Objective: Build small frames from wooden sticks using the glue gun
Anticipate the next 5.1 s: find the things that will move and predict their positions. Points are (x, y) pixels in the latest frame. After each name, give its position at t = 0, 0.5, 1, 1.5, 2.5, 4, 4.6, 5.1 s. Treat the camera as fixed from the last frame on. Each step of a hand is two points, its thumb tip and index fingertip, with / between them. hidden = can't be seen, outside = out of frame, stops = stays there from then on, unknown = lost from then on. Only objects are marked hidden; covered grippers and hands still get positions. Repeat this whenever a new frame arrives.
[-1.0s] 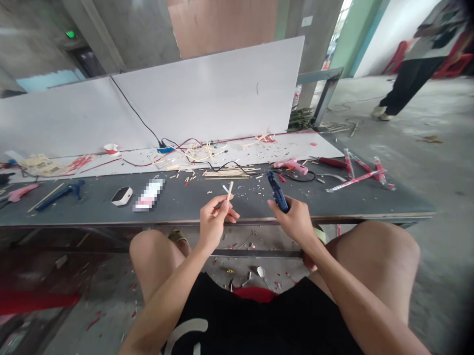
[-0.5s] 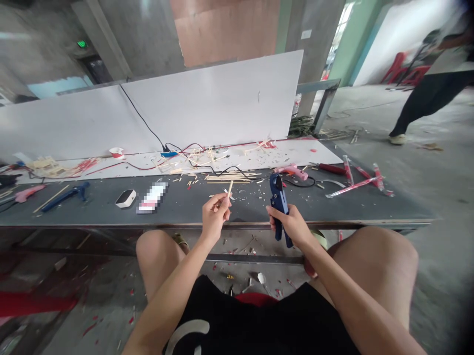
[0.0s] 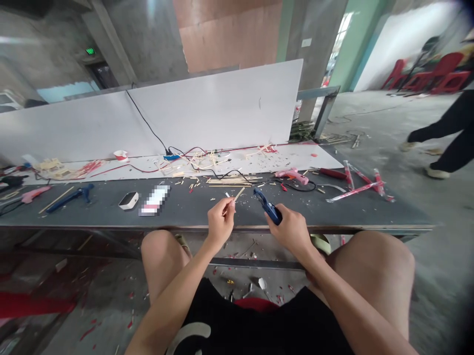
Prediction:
blue cutting pliers: (270, 208) (263, 212) (267, 214) (265, 215) (263, 216) (258, 216) stops
thin wooden stick: (237, 196) (234, 193) (247, 199) (250, 202) stops
left hand: (234, 203)/(237, 203) (230, 201)/(232, 198) (243, 208)/(242, 212) (244, 210)/(243, 213) (243, 211)/(243, 214) (241, 211)/(244, 215) (242, 211)/(245, 217) (245, 211)/(244, 216)
right hand: (268, 215)/(272, 217) (265, 218)/(268, 219) (269, 221)/(271, 221) (268, 224)/(270, 223) (266, 224)/(269, 222) (264, 226)/(267, 227) stops

